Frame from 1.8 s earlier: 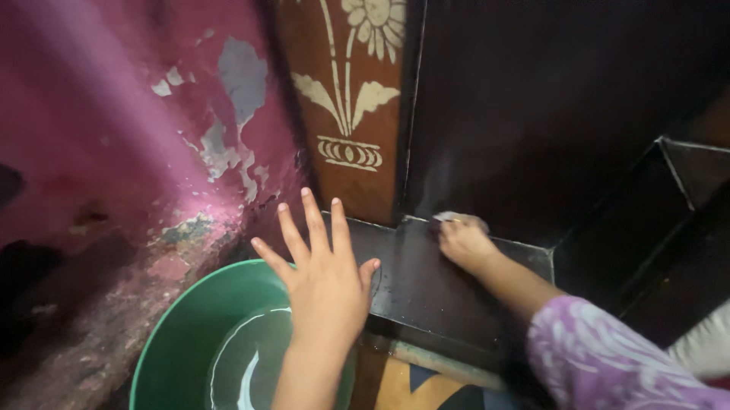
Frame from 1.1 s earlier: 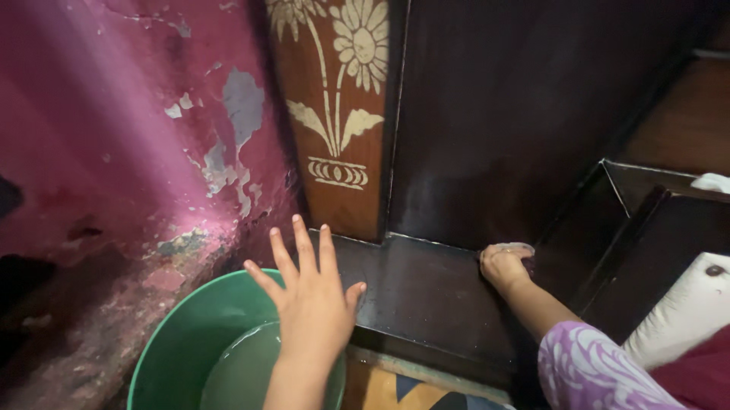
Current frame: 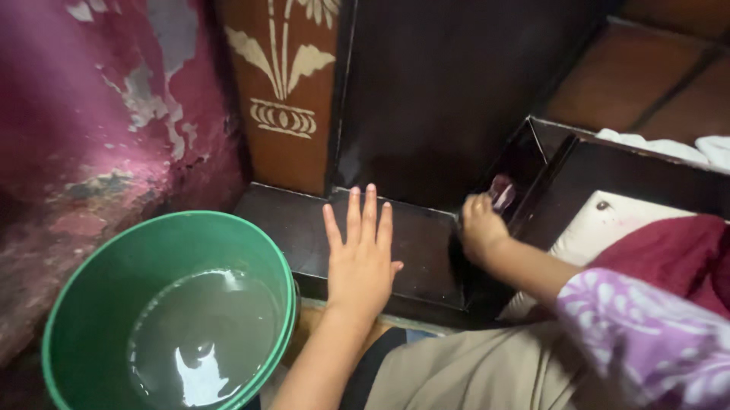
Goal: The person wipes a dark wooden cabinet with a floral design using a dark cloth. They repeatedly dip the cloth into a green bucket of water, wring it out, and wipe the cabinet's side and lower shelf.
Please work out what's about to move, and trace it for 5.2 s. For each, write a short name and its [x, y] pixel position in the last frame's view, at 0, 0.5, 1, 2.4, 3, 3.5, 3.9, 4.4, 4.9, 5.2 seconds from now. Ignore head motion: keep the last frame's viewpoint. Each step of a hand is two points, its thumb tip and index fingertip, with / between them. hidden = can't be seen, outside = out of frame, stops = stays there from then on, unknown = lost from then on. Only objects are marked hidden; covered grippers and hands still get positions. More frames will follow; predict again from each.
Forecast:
dark maroon cloth: [500, 192] [562, 119] [521, 195] [478, 234] [507, 156] [504, 136] [522, 126] [470, 251] [482, 252] [498, 210]
left hand: [399, 266]/[384, 202] [405, 265]/[388, 205] [401, 269]/[384, 210] [389, 269]/[372, 208] [386, 272]/[371, 211] stops
right hand: [467, 236]/[472, 210] [500, 165]/[501, 155] [481, 239]/[486, 219] [454, 265]/[460, 263] [471, 182]/[476, 176] [527, 130]/[517, 127] [487, 179]/[489, 166] [506, 226]/[513, 225] [473, 283]/[472, 273] [530, 216]/[517, 212]

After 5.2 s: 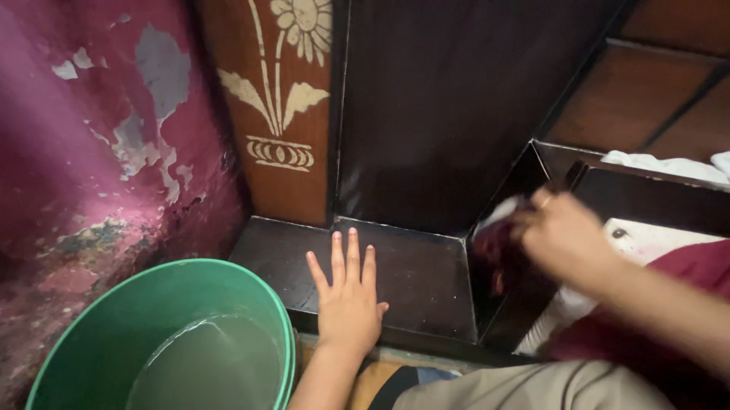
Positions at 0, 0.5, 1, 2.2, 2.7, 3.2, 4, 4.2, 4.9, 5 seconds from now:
dark maroon cloth: [500, 236] [494, 202] [469, 251] [213, 367] [225, 362] [188, 381] [146, 309] [154, 310] [191, 310] [190, 314]
left hand: [385, 307]/[368, 243] [382, 306]/[365, 243] [383, 305]/[367, 244] [99, 272]/outside [99, 264]/outside [93, 268]/[16, 242] [160, 334]/[125, 288] [179, 335]/[148, 280] [159, 281]/[138, 269] [168, 273]/[160, 264]
right hand: [533, 242]/[520, 237] [468, 236]/[469, 211] [445, 274]/[453, 264] [193, 348]/[191, 326] [184, 351]/[178, 344] [204, 376]/[197, 367] [165, 282]/[138, 264] [184, 297]/[170, 304] [208, 280]/[187, 279] [195, 276]/[174, 283]

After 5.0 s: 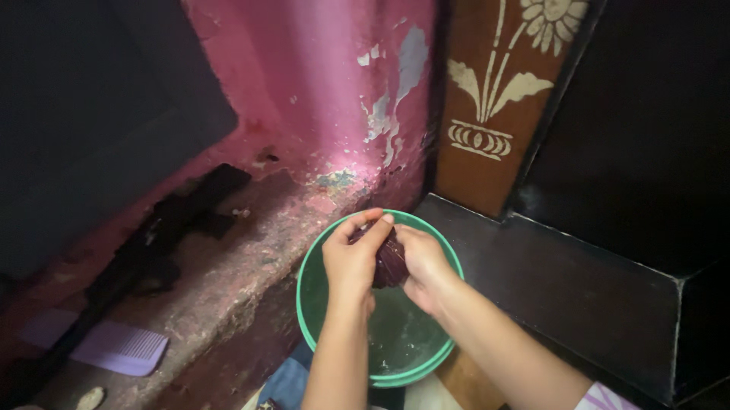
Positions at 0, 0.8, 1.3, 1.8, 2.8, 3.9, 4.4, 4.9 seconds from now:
dark maroon cloth: [389, 259] [374, 275] [371, 277] [369, 280] hidden [374, 258] [504, 273] [614, 279]
left hand: [389, 219]/[381, 211] [393, 228]/[392, 233] [382, 215]/[377, 217] [393, 257]/[404, 198] [357, 201]/[346, 195] [364, 195]/[364, 192] [511, 240]/[488, 219] [535, 314]/[506, 268]
right hand: [394, 229]/[377, 230] [367, 295]/[362, 274] [364, 277]/[372, 269] [376, 285]/[367, 269] [363, 242]/[367, 244] [364, 280]/[371, 241] [515, 264]/[499, 251] [636, 235]/[620, 228]

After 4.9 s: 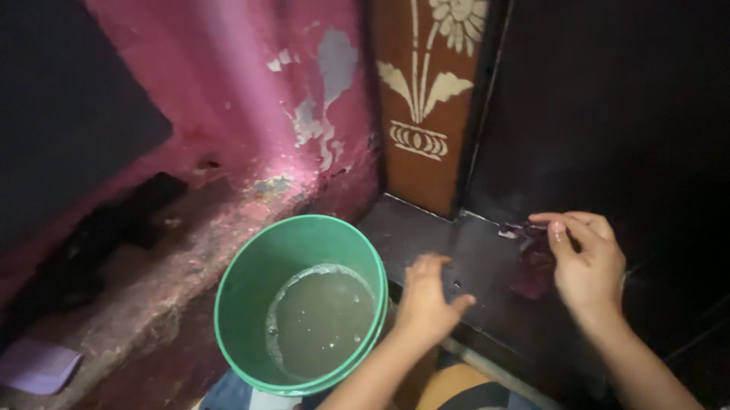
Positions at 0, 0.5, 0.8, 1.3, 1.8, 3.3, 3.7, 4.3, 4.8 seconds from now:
dark maroon cloth: [533, 262] [515, 268] [515, 275] [485, 259] [506, 233] [592, 272] [580, 337] [470, 276] [509, 294]
left hand: [469, 299]/[444, 256] [439, 306]/[394, 258] [438, 315]/[390, 260] [481, 282]/[470, 249] [424, 247]/[420, 244] [456, 300]/[459, 281] [459, 288]/[464, 273] [440, 282]/[448, 255] [455, 277]/[454, 243]
right hand: [551, 220]/[538, 214] [535, 235]/[525, 228] [528, 241]/[520, 234] [510, 228]/[499, 223] [567, 212]/[551, 209] [557, 281]/[583, 262] [549, 349]/[562, 323] [485, 264]/[475, 254] [473, 291]/[465, 267]

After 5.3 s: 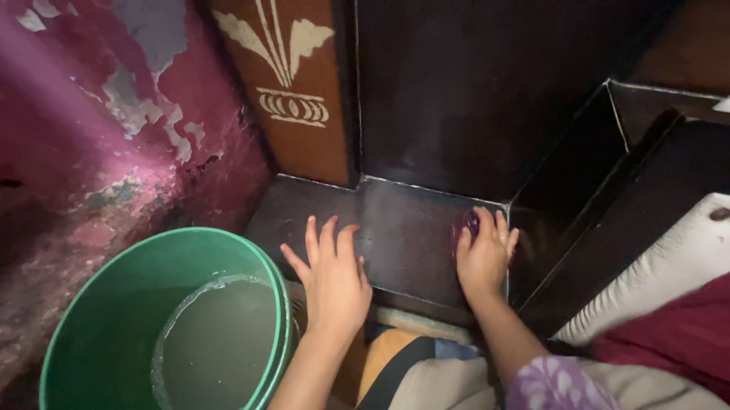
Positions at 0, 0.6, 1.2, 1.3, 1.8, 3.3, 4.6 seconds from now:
dark maroon cloth: [470, 231] [435, 214] [379, 209] [360, 225] [430, 213] [353, 207] [271, 219]
left hand: [359, 262]/[354, 230] [345, 245]/[341, 223] [344, 254]/[325, 228] [341, 257]/[316, 230] [343, 243]/[289, 226] [342, 240]/[308, 226] [295, 242]/[263, 255]
right hand: [455, 231]/[464, 211] [406, 214]/[423, 195] [347, 234]/[344, 202] [346, 254]/[335, 223] [412, 234]/[406, 206] [347, 230]/[331, 206] [278, 253]/[251, 240]

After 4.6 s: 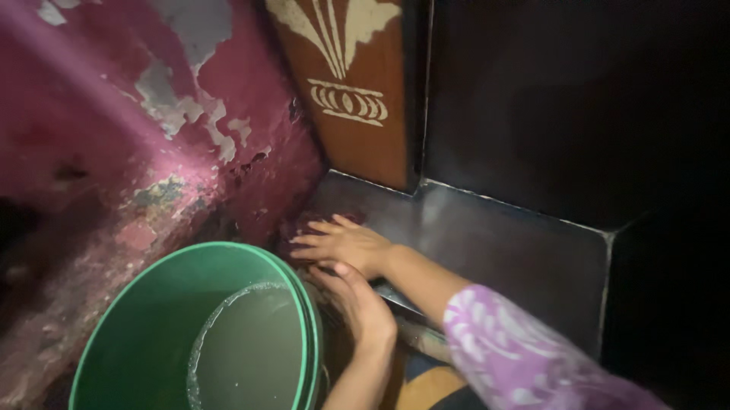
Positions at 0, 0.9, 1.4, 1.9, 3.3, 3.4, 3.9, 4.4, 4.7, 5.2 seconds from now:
dark maroon cloth: [319, 231] [362, 223] [338, 189] [433, 214] [520, 327] [480, 323] [446, 288] [461, 219] outside [454, 132]
left hand: [342, 263]/[308, 270] [417, 257]/[364, 222] [437, 256]/[364, 205] [435, 270]/[369, 213] [423, 269]/[359, 215] [420, 266]/[357, 212] [414, 272]/[355, 217] [423, 272]/[357, 210] [421, 271]/[356, 210] [424, 265]/[368, 209]
right hand: [324, 270]/[297, 252] [345, 274]/[331, 232] [341, 235]/[331, 204] [440, 242]/[434, 212] [489, 345]/[501, 307] [454, 344]/[462, 306] [469, 277]/[480, 247] [477, 240]/[466, 215] outside [444, 177]/[421, 144]

